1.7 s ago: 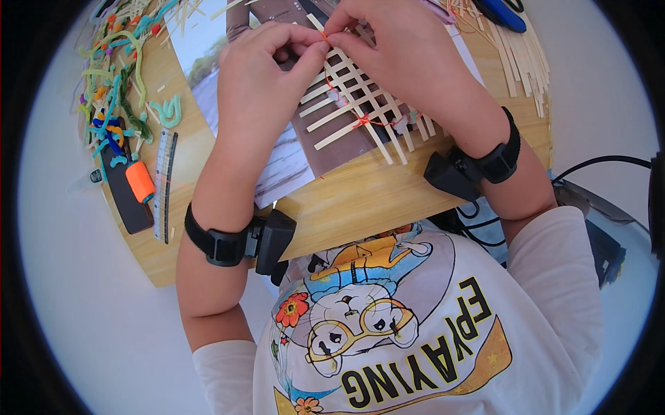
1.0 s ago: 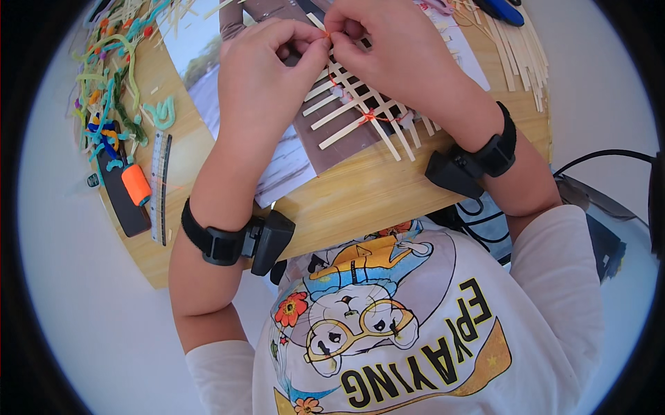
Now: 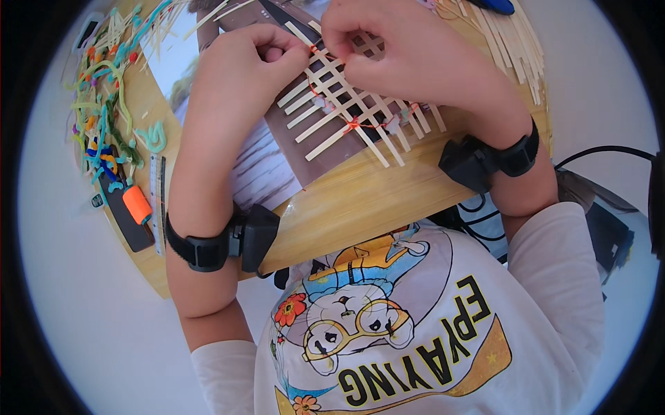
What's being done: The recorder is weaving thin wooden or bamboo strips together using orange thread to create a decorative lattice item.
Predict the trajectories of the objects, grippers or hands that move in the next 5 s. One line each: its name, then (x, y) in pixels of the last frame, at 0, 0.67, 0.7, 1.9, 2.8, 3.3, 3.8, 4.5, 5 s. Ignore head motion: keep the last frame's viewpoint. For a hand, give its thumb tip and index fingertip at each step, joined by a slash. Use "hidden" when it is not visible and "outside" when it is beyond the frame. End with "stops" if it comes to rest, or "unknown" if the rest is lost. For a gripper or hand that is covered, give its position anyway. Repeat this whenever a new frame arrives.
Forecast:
woven bamboo strip lattice: (359, 85) (364, 86) (364, 86) (347, 62) (341, 70) (341, 71) (341, 74) (347, 68) (349, 67)
small metal thread snips: hidden hidden hidden outside (322, 25) (326, 24) (324, 26) outside outside
short orange thread piece: (314, 50) (316, 50) (315, 49) outside (281, 2) (283, 0) (285, 2) (225, 4) hidden
left hand: (301, 56)/(290, 53) (303, 58)/(291, 53) (302, 56)/(292, 53) (268, 19)/(269, 15) (270, 18)/(273, 14) (272, 19)/(274, 15) (273, 19)/(276, 16) (217, 18)/(216, 7) (311, 55)/(307, 23)
right hand: (350, 64)/(355, 54) (355, 75)/(346, 72) (356, 63)/(345, 61) outside (339, 37)/(325, 13) (344, 33)/(334, 10) (336, 40)/(323, 17) outside (417, 6)/outside

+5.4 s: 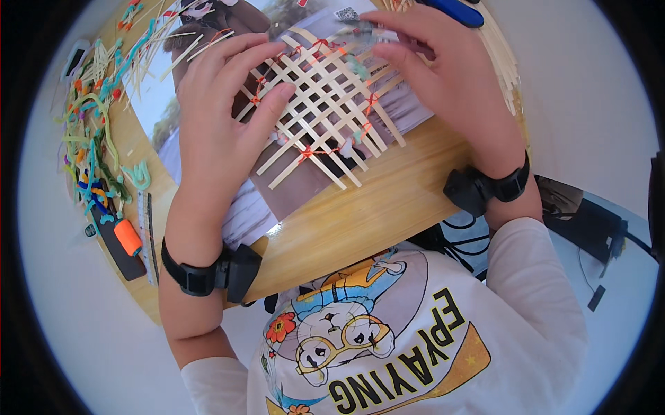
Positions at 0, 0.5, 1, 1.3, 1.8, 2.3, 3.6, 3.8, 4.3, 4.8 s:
woven bamboo strip lattice: (314, 103) (301, 133) (305, 138) (303, 139) (297, 143) (298, 145) (283, 136) (283, 136) (283, 136) (287, 129)
small metal thread snips: (379, 33) (363, 36) (370, 38) (362, 63) (333, 78) hidden (378, 15) (379, 12) outside (365, 18)
left hand: (286, 92)/(278, 51) (291, 95)/(287, 74) (282, 87)/(280, 79) (283, 80)/(278, 73) (282, 78)/(274, 74) (285, 78)/(276, 74) (176, 81)/(167, 65) (251, 64)/(231, 48) (358, 45)/(327, 9) (231, 165)/(206, 149)
right hand: (383, 53)/(375, 24) (357, 57)/(352, 31) (370, 58)/(360, 25) (363, 89)/(354, 50) (346, 97)/(338, 63) unknown

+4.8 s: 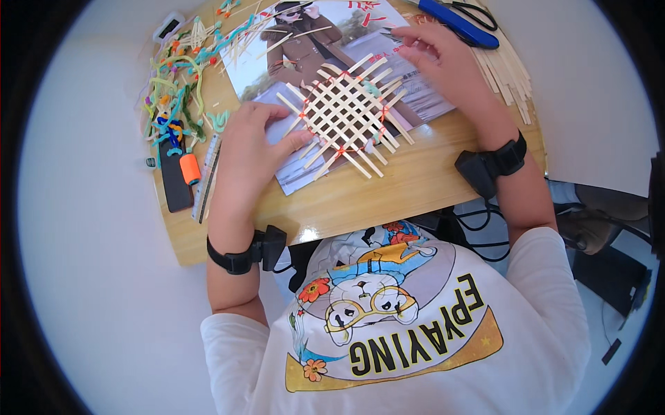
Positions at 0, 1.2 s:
woven bamboo strip lattice: (344, 112) (309, 95)
left hand: (297, 130)/(280, 115) (291, 122)/(261, 76)
right hand: (404, 50)/(398, 30) (350, 89)/(341, 51)

